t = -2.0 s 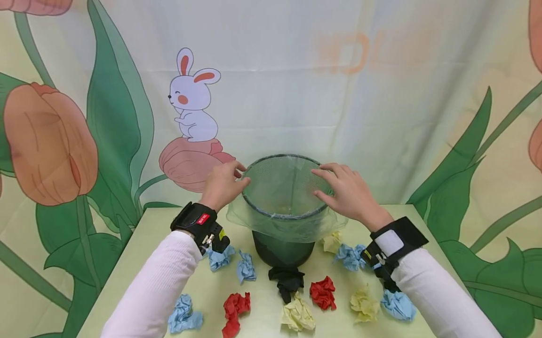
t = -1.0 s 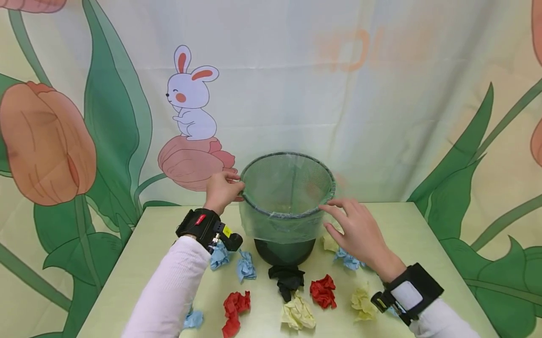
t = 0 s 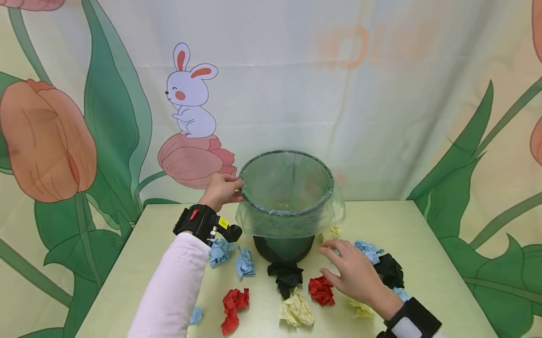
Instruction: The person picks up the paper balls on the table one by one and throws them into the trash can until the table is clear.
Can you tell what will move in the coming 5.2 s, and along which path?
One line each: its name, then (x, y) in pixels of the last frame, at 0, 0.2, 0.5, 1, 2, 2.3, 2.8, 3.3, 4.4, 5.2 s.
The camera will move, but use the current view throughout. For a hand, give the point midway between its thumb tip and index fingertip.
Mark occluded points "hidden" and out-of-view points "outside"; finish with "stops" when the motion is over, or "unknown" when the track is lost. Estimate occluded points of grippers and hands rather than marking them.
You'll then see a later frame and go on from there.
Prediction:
yellow crumpled paper ball: (296, 310) (296, 310) (296, 310) (296, 310) (284, 316) (283, 315) (284, 314) (286, 305) (282, 288) (277, 258)
right hand: (307, 250) (303, 259) (297, 273) (284, 288) (271, 307) (272, 302) (275, 299) (276, 293) (270, 274) (269, 250)

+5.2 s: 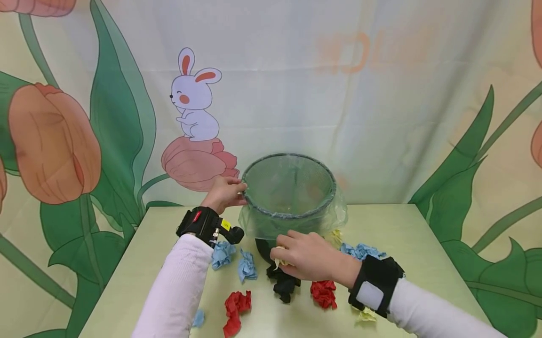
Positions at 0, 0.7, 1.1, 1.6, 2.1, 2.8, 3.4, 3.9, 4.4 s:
yellow crumpled paper ball: (280, 259) (277, 234) (285, 209) (288, 186) (294, 166) (300, 170) (296, 188) hidden hidden
right hand: (271, 252) (270, 228) (275, 207) (276, 185) (279, 168) (284, 172) (283, 176) (284, 178) (285, 186)

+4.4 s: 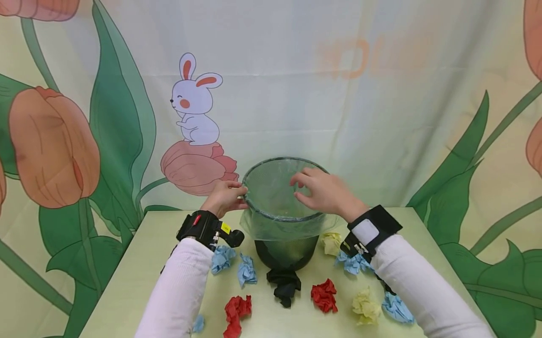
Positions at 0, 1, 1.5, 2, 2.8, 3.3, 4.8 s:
right hand: (285, 189) (281, 230) (282, 252) (277, 265) (272, 275) (267, 276) (269, 279)

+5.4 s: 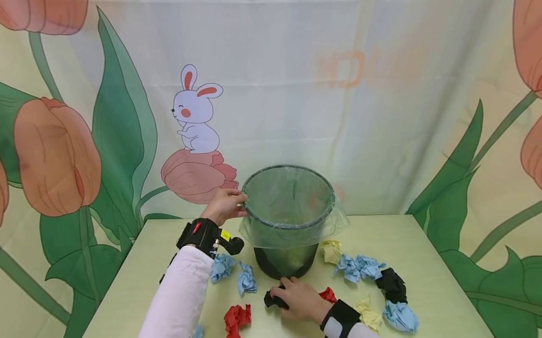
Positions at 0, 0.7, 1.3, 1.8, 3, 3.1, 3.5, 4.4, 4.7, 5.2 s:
black crumpled paper ball: (275, 299) (273, 301) (275, 291) (274, 275) (281, 221) (281, 216) (285, 200) (291, 186) (292, 186) (294, 204)
right hand: (270, 287) (268, 291) (269, 282) (268, 269) (274, 219) (275, 214) (277, 201) (282, 187) stops

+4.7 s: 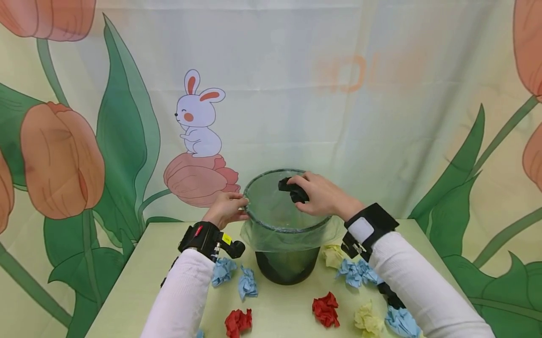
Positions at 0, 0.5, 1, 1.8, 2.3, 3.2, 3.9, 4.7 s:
black crumpled paper ball: (294, 190) (295, 207) (297, 225) stops
red crumpled paper ball: (325, 310) (325, 310) (325, 310) (325, 310) (325, 310) (325, 310) (322, 311) (313, 318)
right hand: (284, 191) (284, 190) (288, 193) (299, 223) (303, 242) (301, 270) (300, 289) (298, 296)

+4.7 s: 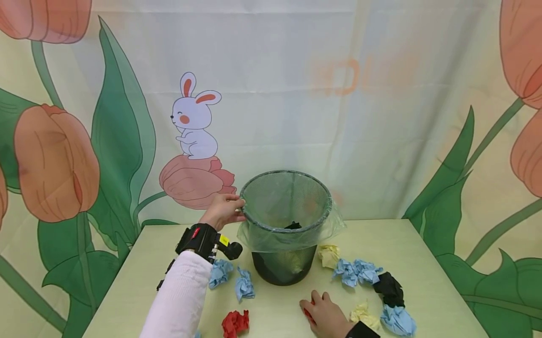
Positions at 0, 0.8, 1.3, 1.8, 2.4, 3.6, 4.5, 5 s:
red crumpled paper ball: (309, 315) (309, 315) (305, 303) (294, 296) (291, 286) (276, 254) (271, 213) (276, 201)
right hand: (295, 296) (295, 299) (293, 288) (283, 284) (279, 276) (265, 246) (263, 212) (266, 201)

